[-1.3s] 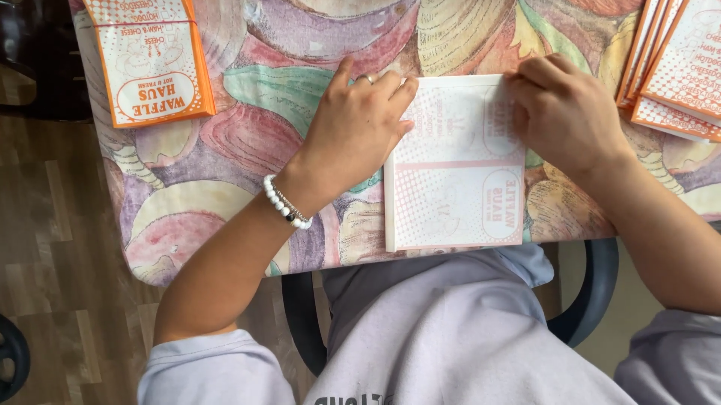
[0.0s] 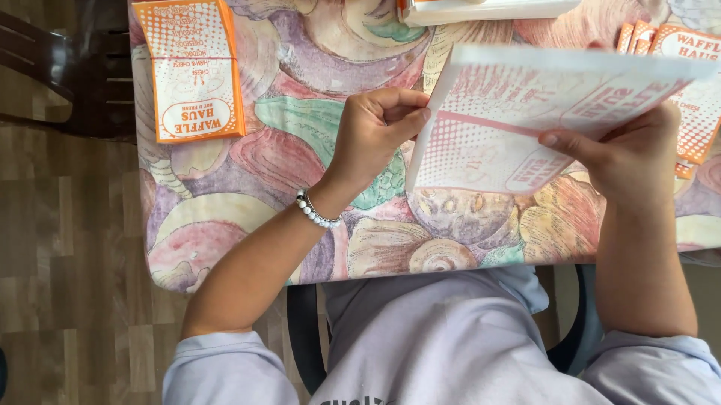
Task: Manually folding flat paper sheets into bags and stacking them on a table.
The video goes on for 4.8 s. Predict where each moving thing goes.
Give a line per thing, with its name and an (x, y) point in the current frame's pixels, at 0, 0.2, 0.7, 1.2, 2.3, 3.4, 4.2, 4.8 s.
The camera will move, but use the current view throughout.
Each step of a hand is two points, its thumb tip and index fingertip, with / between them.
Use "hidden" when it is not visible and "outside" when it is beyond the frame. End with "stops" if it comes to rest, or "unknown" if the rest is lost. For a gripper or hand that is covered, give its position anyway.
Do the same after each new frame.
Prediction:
orange and white Waffle Haus paper sheet: (530, 118) (514, 149) (473, 138) (516, 90) (504, 76) (509, 113) (505, 119) (514, 106)
left hand: (431, 113)/(434, 101) (415, 98)/(423, 89) (429, 102)/(428, 92) (490, 83)/(472, 12) (469, 50)/(479, 45) (500, 100)/(506, 69) (486, 80)/(486, 75) (483, 78)/(487, 78)
right hand: (546, 134)/(576, 92) (578, 140)/(557, 113) (579, 204)/(569, 83) (515, 69)/(555, 8) (529, 90)/(563, 82) (540, 99)/(563, 92) (539, 122)/(568, 92) (573, 88)/(592, 84)

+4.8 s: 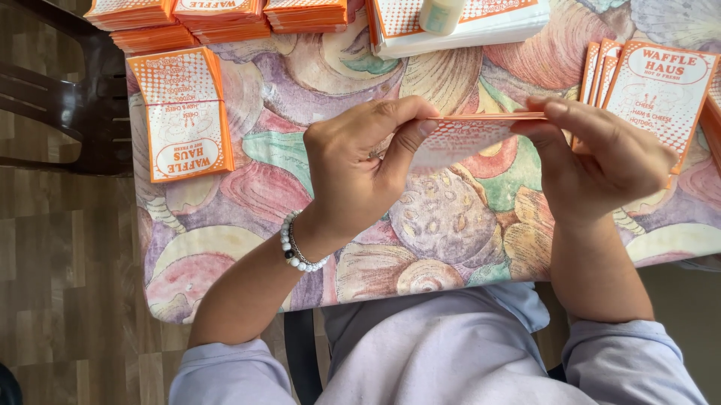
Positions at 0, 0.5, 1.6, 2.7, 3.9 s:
orange and white Waffle Haus paper sheet: (467, 135) (435, 145) (468, 174) (446, 155) (438, 159)
left hand: (429, 115)/(432, 114) (409, 115)/(415, 108) (407, 114)/(410, 111) (394, 190)/(405, 160) (393, 197)/(404, 159)
right hand: (525, 114)/(543, 109) (467, 177)/(491, 144) (487, 84)/(503, 60) (440, 194)/(434, 196) (444, 133)/(428, 126)

